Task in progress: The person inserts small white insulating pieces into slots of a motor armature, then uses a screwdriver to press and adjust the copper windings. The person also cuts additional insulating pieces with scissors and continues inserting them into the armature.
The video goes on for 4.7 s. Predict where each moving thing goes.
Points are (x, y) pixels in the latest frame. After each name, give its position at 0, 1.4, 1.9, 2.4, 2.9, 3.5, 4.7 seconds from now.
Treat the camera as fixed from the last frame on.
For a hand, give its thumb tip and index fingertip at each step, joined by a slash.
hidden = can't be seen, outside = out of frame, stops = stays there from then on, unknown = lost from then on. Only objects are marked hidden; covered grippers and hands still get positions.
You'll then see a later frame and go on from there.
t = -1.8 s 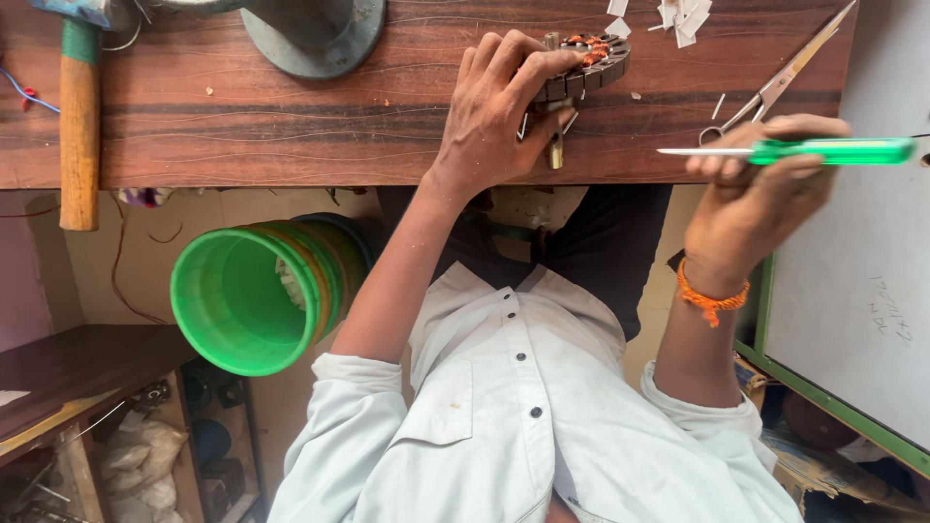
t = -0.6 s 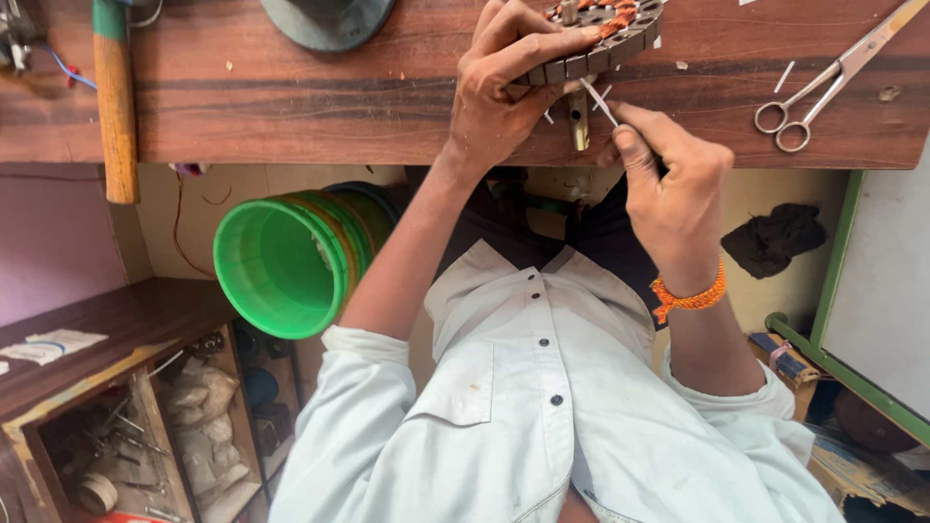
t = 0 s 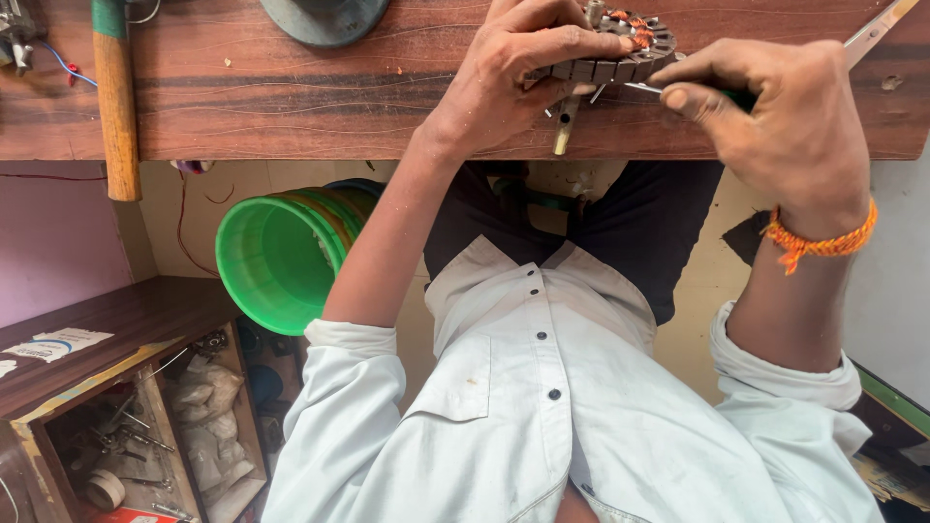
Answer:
motor armature with copper windings: (607, 49) (636, 21) (631, 27) (660, 35) (666, 43) (651, 43) (628, 39)
green-handled screwdriver: (719, 96) (851, 147) (761, 154) (737, 126) (743, 114) (704, 137) (717, 106)
left hand: (580, 82)/(625, 41) (602, 61)/outside (607, 63)/outside (617, 59)/(649, 15) (624, 64)/(655, 21) (610, 77)/(640, 26) (589, 79)/(620, 14)
right hand: (671, 90)/(672, 68) (800, 208)/(871, 145) (743, 162)/(827, 89) (713, 124)/(797, 94) (708, 112)/(800, 103) (669, 133)/(724, 115) (688, 99)/(778, 94)

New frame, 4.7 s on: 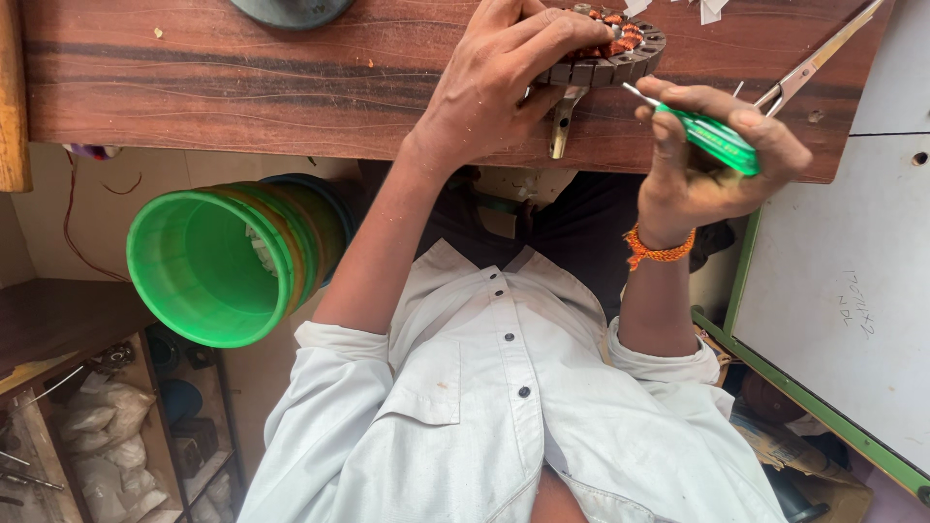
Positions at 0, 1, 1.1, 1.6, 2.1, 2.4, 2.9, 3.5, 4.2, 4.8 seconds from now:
motor armature with copper windings: (599, 54) (515, 26) (513, 26) (520, 49) (523, 30) (507, 26) stops
green-handled screwdriver: (692, 126) outside outside stops
metal scissors: (796, 78) (796, 78) (796, 78) (796, 78) (796, 78) (796, 78) (796, 78) (796, 78) (796, 78) (770, 107)
small white insulating paper piece: hidden hidden hidden hidden hidden hidden hidden (612, 164) (626, 208) (598, 174)
left hand: (562, 89)/(602, 30) (496, 68)/outside (497, 71)/outside (497, 75)/(509, 24) (509, 67)/(507, 19) (525, 88)/(497, 5) (418, 153)/(416, 147) (532, 218)/(538, 210) (624, 217)/(618, 204) (602, 186)/(613, 163)
right hand: (664, 117)/(746, 119) outside outside (524, 71)/outside (547, 67)/outside (686, 34)/outside (635, 18)/outside (623, 160)/(626, 163) (633, 211)/(645, 208) (728, 185)/(751, 173)

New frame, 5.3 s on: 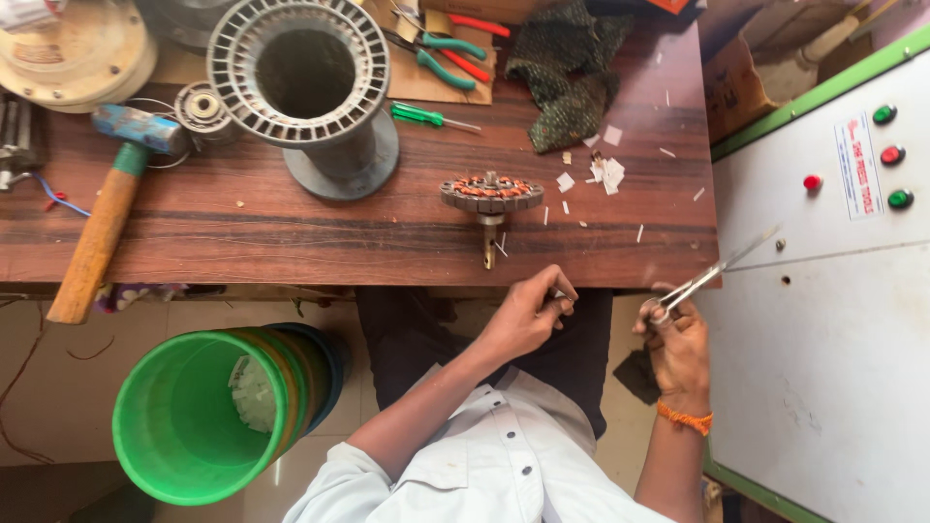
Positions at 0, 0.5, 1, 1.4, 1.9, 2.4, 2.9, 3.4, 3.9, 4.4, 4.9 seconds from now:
metal scissors: (708, 275) (688, 264) (643, 270) (607, 283) (595, 283) (551, 302) (557, 308) (555, 307) (571, 315) (605, 279) (621, 289)
small white insulating paper piece: (561, 296) (566, 284) (566, 297) (545, 273) (553, 272) (543, 265) (550, 270) (547, 269) (544, 263) (547, 314) (550, 313)
left hand: (568, 301)/(567, 298) (573, 279)/(572, 286) (557, 289)/(564, 291) (540, 269)/(548, 262) (552, 269)/(555, 259) (539, 258)/(541, 254) (549, 262)/(550, 260) (546, 260)/(546, 260) (540, 253)/(541, 259) (546, 317)/(548, 307) (546, 315)/(554, 289)
right hand: (655, 307)/(658, 289) (634, 310)/(633, 288) (597, 304)/(604, 282) (575, 346)/(572, 312) (576, 352)/(555, 309) (537, 393)/(518, 336) (543, 405)/(522, 340) (543, 395)/(531, 350) (552, 383)/(550, 365) (555, 322)/(558, 285) (562, 319)/(567, 293)

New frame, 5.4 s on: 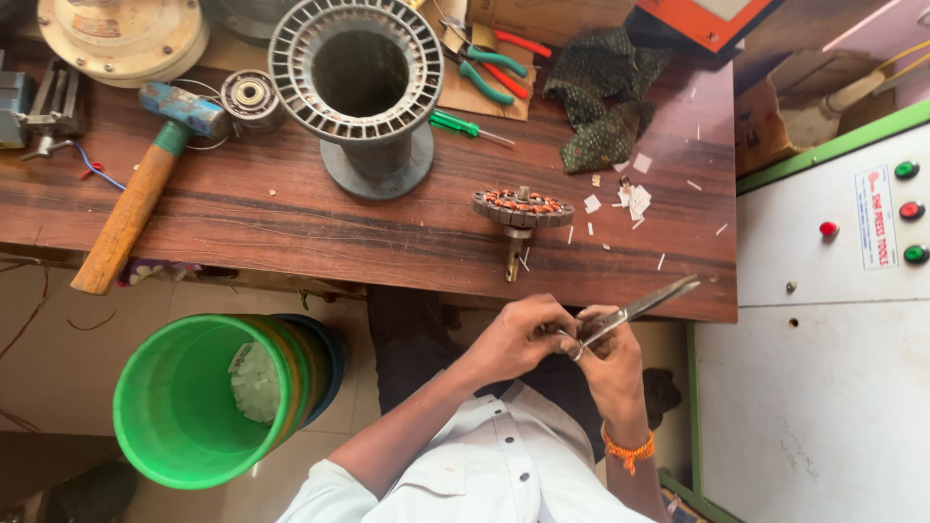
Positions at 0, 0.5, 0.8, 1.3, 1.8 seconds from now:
metal scissors: (623, 315) (646, 305) (611, 299) (548, 324) (550, 321)
small white insulating paper piece: (562, 333) (583, 319) (559, 291) (546, 273) (550, 271)
left hand: (568, 345)/(570, 333) (566, 332)/(586, 321) (555, 289)/(560, 280) (546, 264)/(546, 266) (548, 263)/(548, 264)
right hand: (562, 340)/(580, 316) (577, 327)/(590, 307) (555, 347)/(560, 322) (537, 415)/(517, 352) (541, 410)/(521, 357)

